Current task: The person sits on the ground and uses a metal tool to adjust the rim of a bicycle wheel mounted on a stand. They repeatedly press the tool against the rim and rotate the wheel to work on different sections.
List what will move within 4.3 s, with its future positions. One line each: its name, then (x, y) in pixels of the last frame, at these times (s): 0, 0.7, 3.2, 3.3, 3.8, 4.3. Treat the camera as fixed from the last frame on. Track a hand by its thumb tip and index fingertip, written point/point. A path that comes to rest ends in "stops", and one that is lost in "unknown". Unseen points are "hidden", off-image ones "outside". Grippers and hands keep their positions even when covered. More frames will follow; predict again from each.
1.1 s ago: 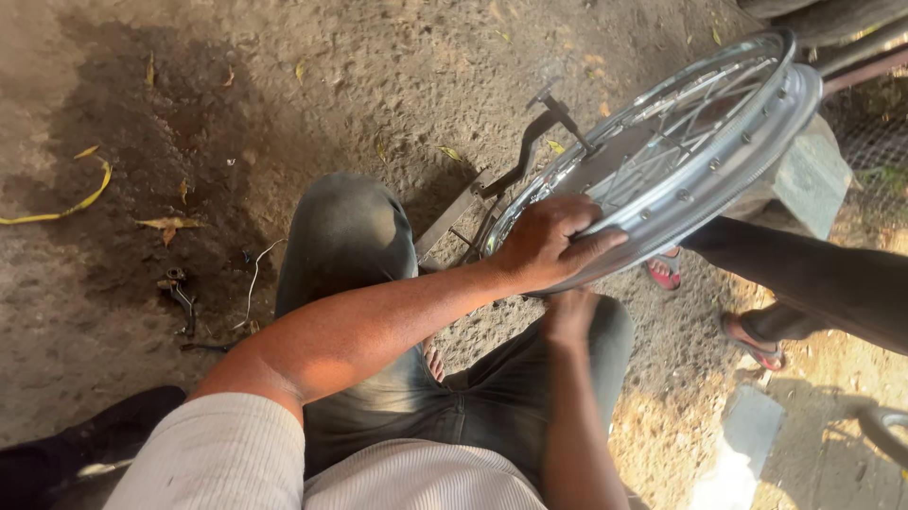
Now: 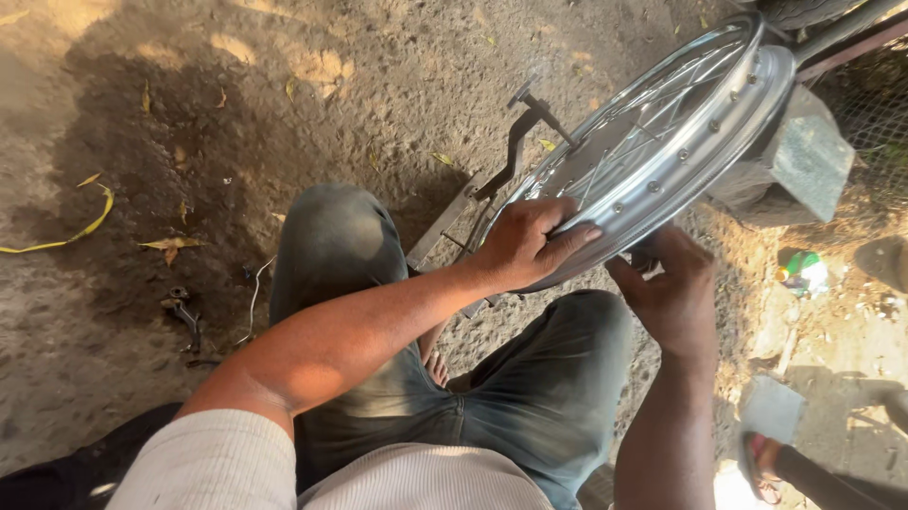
silver spoked wheel rim: (650, 159) (657, 167) (534, 256) (530, 253) (519, 242) (523, 244)
left hand: (592, 232)/(578, 221) (582, 229)/(558, 227) (513, 220)/(504, 218) (511, 219)/(502, 220) (498, 218)/(474, 228) (491, 254)/(495, 241)
right hand: (611, 251)/(631, 246) (565, 265)/(568, 269) (574, 263)/(573, 259) (561, 262)/(561, 258) (520, 279)/(532, 269) (522, 273)/(524, 273)

